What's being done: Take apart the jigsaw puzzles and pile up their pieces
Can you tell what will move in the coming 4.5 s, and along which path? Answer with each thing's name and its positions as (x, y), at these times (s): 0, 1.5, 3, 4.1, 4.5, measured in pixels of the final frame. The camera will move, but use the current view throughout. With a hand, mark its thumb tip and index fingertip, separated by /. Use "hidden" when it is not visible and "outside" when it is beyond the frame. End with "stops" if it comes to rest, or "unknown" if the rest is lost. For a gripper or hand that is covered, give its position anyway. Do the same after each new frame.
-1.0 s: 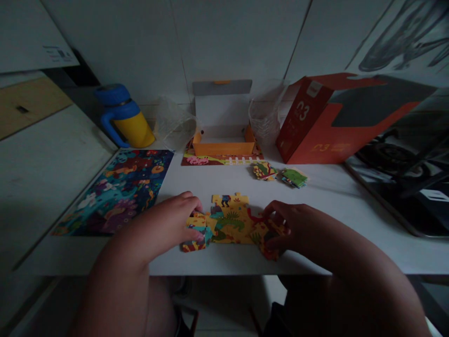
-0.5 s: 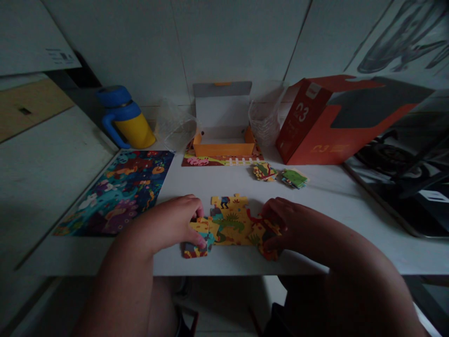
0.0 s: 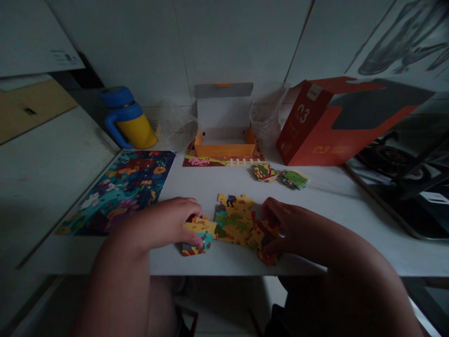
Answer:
stack of yellow and red puzzle pieces: (267, 239) (247, 211) (247, 205) (246, 202) (252, 196)
stack of yellow and teal puzzle pieces: (198, 235) (219, 212) (219, 209) (216, 203) (214, 200)
yellow puzzle section with green dinosaur: (235, 222) (231, 236) stops
left hand: (204, 243)/(199, 228) (223, 228)/(225, 205) (224, 228)/(220, 204) (227, 213)/(223, 205) (228, 204)/(226, 193)
right hand: (269, 250)/(265, 220) (242, 222)/(244, 210) (242, 213)/(239, 200) (242, 215)/(241, 201) (245, 206)/(245, 199)

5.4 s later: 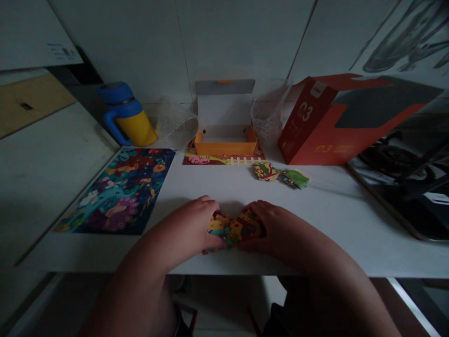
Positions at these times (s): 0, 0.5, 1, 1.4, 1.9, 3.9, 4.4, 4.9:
stack of yellow and red puzzle pieces: (246, 227) (246, 229) (258, 214) (262, 217) (234, 205) hidden (292, 177) (291, 180)
stack of yellow and teal puzzle pieces: (220, 227) (221, 230) (220, 215) (217, 196) hidden hidden hidden hidden
left hand: (222, 242)/(222, 220) (226, 249)/(222, 229) (225, 226)/(223, 220) (221, 206)/(219, 197) (225, 195)/(230, 197) (242, 203)/(238, 195) stops
right hand: (245, 244)/(245, 222) (246, 246)/(245, 220) (257, 225)/(254, 214) (261, 230)/(258, 217) (235, 220)/(242, 207) unknown

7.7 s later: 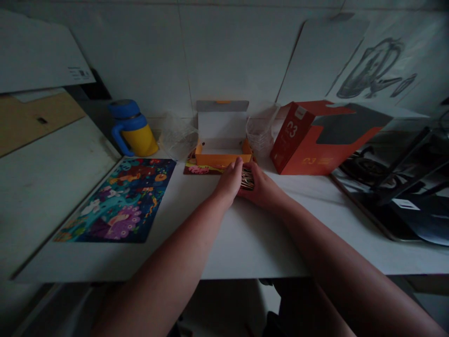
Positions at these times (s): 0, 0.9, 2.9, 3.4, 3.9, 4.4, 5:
stack of yellow and red puzzle pieces: (246, 178) (303, 173) hidden (261, 146) stops
blue forest animal jigsaw puzzle: (123, 198) (123, 198) (123, 198) (123, 198) (131, 196) (137, 217) (171, 217)
left hand: (241, 156)/(248, 166) (263, 132)/(266, 144) (264, 179)/(260, 175) (204, 196)/(205, 196) (105, 206)/(100, 203) (99, 240)/(89, 235) (114, 207)/(118, 202)
right hand: (237, 190)/(240, 166) (315, 185)/(276, 157) unknown

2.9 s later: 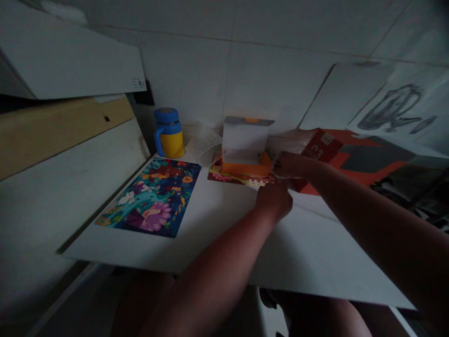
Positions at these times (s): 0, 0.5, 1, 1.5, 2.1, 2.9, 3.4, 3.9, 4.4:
blue forest animal jigsaw puzzle: (154, 194) (154, 194) (162, 192) (168, 212) (198, 217) (219, 220) (238, 225) (236, 219) (232, 217)
left hand: (287, 194)/(283, 189) (235, 201)/(233, 202) (141, 197)/(136, 195) (139, 228)/(128, 221) (153, 199)/(153, 195) (179, 227)/(173, 222) (211, 238)/(203, 222) (231, 220)/(225, 200) (216, 210)/(206, 193)

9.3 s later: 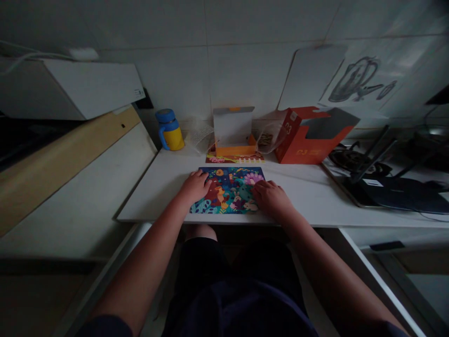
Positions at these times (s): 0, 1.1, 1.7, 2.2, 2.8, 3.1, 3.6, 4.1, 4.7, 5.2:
small stack of dark blue puzzle pieces: hidden (202, 169) (202, 169) (203, 167) (202, 167) (203, 163) (209, 169) (211, 169) (214, 164) (217, 170)
small stack of dark blue puzzle pieces: hidden (260, 169) (259, 168) (259, 167) (259, 166) (262, 163) (252, 169) (251, 168) (249, 162) (244, 170)
left hand: (210, 181)/(208, 175) (207, 174)/(201, 167) (207, 174)/(200, 166) (208, 170)/(203, 165) (207, 168)/(200, 168) (207, 165)/(201, 162) (217, 173)/(215, 167) (216, 175)/(212, 167) (219, 168)/(215, 163) (222, 174)/(221, 169)
right hand: (253, 190)/(253, 191) (256, 175)/(258, 167) (257, 174)/(260, 167) (254, 170)/(255, 167) (255, 172)/(256, 165) (257, 166)/(259, 167) (245, 173)/(249, 167) (246, 174)/(250, 165) (243, 166)/(245, 162) (238, 173)/(242, 168)

